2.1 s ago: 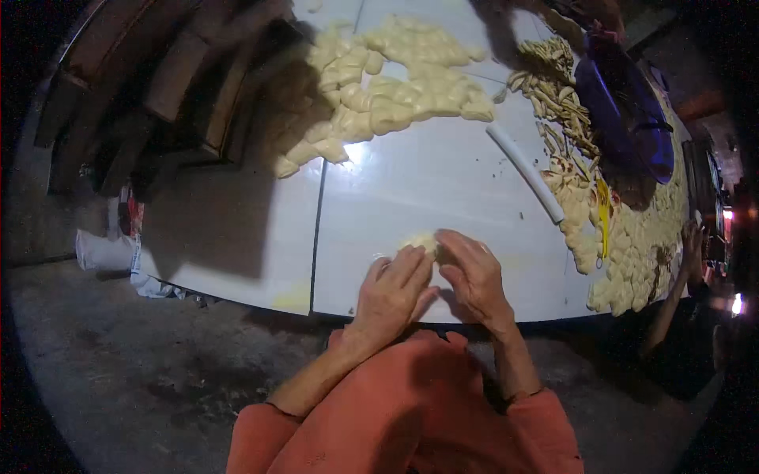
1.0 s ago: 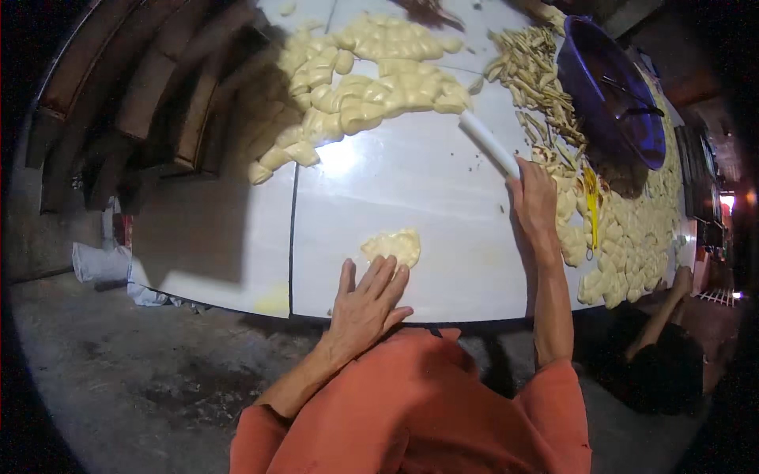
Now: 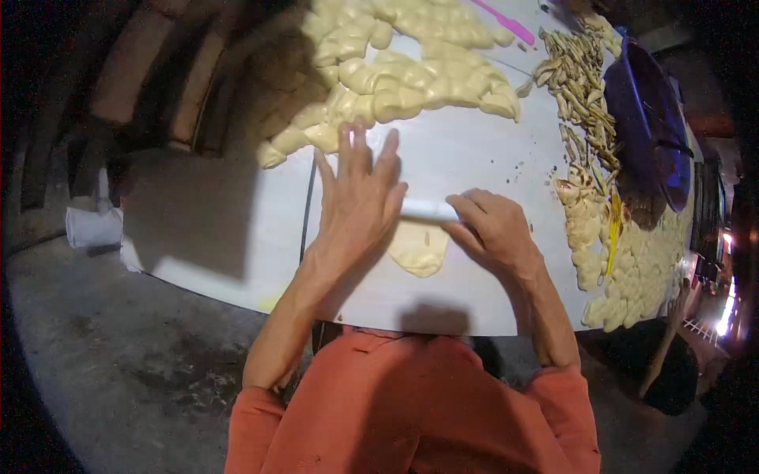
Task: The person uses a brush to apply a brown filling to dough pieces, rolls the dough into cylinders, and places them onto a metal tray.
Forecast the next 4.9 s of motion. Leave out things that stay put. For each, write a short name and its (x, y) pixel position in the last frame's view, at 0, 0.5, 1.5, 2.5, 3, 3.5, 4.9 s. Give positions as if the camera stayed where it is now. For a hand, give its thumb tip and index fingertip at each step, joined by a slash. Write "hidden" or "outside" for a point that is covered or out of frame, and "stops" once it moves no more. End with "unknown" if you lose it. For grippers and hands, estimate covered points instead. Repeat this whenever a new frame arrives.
white rolling pin: (417, 209) (418, 280) (410, 182) (521, 160) stops
pale dough piece: (500, 103) (500, 103) (500, 103) (509, 103) (539, 129) (536, 116) (500, 267)
left hand: (403, 182)/(393, 128) (403, 280)/(389, 238) (365, 141)/(358, 103) (483, 97)/(501, 91) (489, 85)/(499, 75) (498, 101)/(507, 95) (489, 309)/(482, 266)
right hand: (449, 231)/(452, 198) (440, 291)/(437, 262) (452, 211)/(446, 173) (508, 113)/(513, 103) (544, 129)/(542, 128) (525, 123)/(536, 111) (476, 292)/(479, 237)

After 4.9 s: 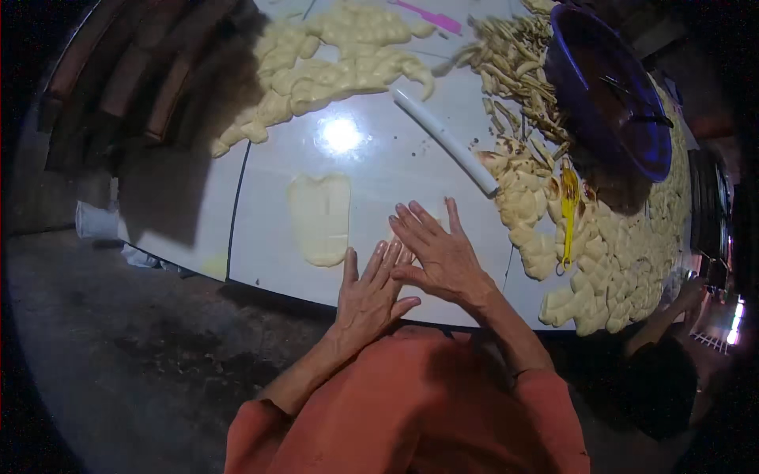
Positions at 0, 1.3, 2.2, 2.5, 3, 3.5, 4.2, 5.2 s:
white rolling pin: (448, 141) (407, 247) (418, 226) (416, 270) (420, 218) (441, 140) (450, 141) (450, 141)
pale dough piece: (414, 246) (406, 241) (412, 229) (418, 228) (414, 240) (415, 228) stops
yellow plastic spatula brush: (569, 204) (569, 204) (569, 204) (569, 204) (569, 204) (569, 204) (569, 204) (607, 123)
left hand: (417, 298)/(405, 251) (395, 261)/(380, 217) (404, 201)/(400, 156) (400, 275)/(394, 234) (403, 198)/(388, 163) (390, 166)/(390, 133) (395, 306)/(390, 257) (392, 303)/(401, 277)
right hand: (392, 274)/(398, 220) (433, 256)/(430, 222) (438, 233)/(440, 193) (437, 283)/(438, 251) (434, 199)/(445, 169) (446, 176)/(449, 146) (428, 308)/(432, 268) (613, 133)/(615, 126)

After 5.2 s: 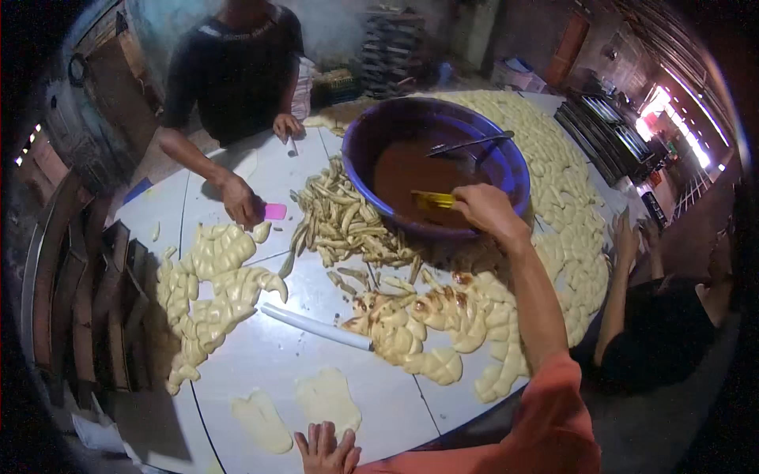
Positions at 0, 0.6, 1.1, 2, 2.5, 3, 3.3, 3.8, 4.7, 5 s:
yellow plastic spatula brush: (441, 200) (436, 212) (437, 210) (349, 403) (350, 408) (360, 411) (359, 409) (438, 195) (437, 209) (427, 214)
right hand: (451, 204)/(453, 193) (443, 213)/(459, 222) (445, 209)/(463, 220) (373, 398)/(391, 387) (373, 407)/(391, 402) (384, 407)/(397, 403) (386, 409)/(396, 401) (453, 209)/(460, 212) (448, 210)/(464, 216) (439, 218)/(449, 225)

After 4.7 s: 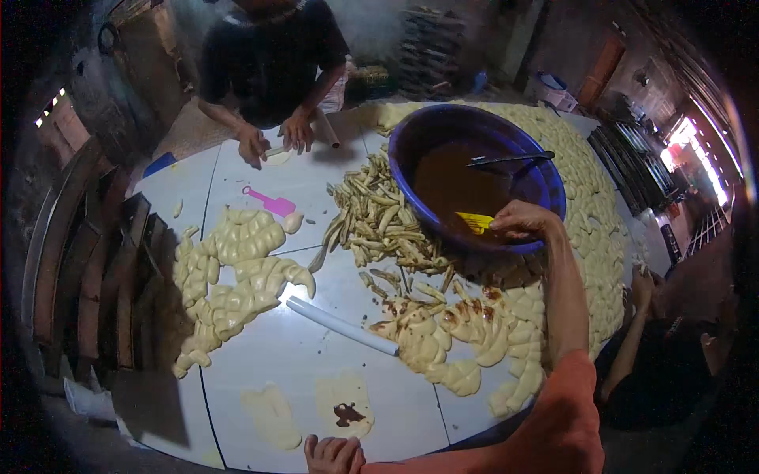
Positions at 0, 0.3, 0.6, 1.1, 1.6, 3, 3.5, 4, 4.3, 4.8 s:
yellow plastic spatula brush: (479, 223) (448, 252) (258, 423) (226, 442) (241, 447) (474, 299) (494, 298) (428, 354) (391, 381) (391, 381)
banana slice: hidden hidden hidden hidden hidden hidden hidden (423, 290) (398, 277) (388, 309)
left hand: (359, 449)/(355, 440) (358, 450)/(353, 441) (322, 449)/(306, 435) (320, 454)/(303, 440) (318, 442)/(291, 420) (303, 450)/(299, 439) stops
right hand: (488, 224)/(502, 232) (481, 232)/(489, 240) (401, 347)/(413, 346) (314, 419)/(327, 413) (324, 427)/(340, 425) (518, 259)/(518, 240) (518, 275)/(518, 278) (422, 295)/(431, 278) (398, 274)/(400, 268) (392, 317)/(396, 312)

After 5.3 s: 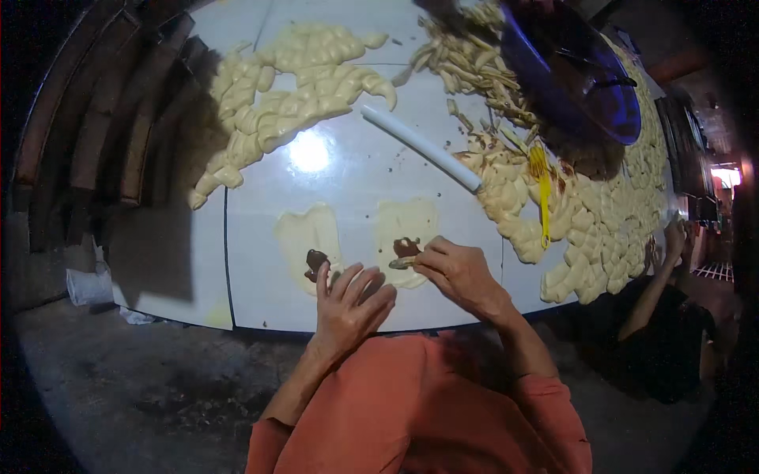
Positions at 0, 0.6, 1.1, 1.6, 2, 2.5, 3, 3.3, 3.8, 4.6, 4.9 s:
pale dough piece: (406, 241) (407, 241) (408, 232) (409, 231) (406, 225) (405, 223) (405, 220) (407, 216) (408, 200) (428, 241) (428, 241)
left hand: (384, 298)/(385, 288) (392, 279)/(390, 272) (380, 264)/(384, 247) (390, 255)/(382, 247) (383, 252)/(383, 239) (381, 241)/(384, 231) (386, 233)/(390, 223) (387, 228)/(392, 214) (383, 209)/(385, 187) (388, 250)/(393, 222) (365, 257)/(369, 235)
right hand: (420, 268)/(422, 260) (437, 269)/(437, 264) (434, 256)/(430, 238) (421, 262)/(421, 245) (428, 237)/(433, 228) (425, 243)/(427, 227) (426, 237)/(428, 221) (425, 230)/(425, 212) (425, 209)/(424, 185) (470, 168)/(477, 161) (458, 129)/(473, 126)

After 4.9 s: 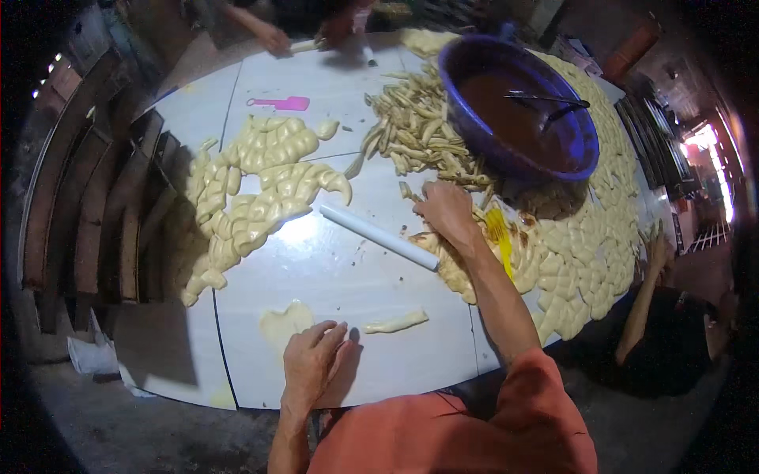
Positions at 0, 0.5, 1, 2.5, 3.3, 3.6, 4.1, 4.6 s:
banana slice: (417, 199) (407, 198) (307, 349) (311, 353) hidden hidden hidden hidden
left hand: (342, 342)/(342, 323) (353, 338)/(348, 321) (289, 354)/(279, 341) (301, 367)/(296, 360) (288, 349)/(284, 341) (286, 350)/(281, 340) (285, 345)/(280, 333) (308, 340)/(286, 297)
right hand: (416, 205)/(431, 198) (411, 210)/(414, 202) (321, 345)/(321, 335) (333, 359)/(335, 352) (321, 337)/(325, 329) (327, 339)/(320, 326) (321, 333)/(314, 317) (309, 332)/(298, 295)

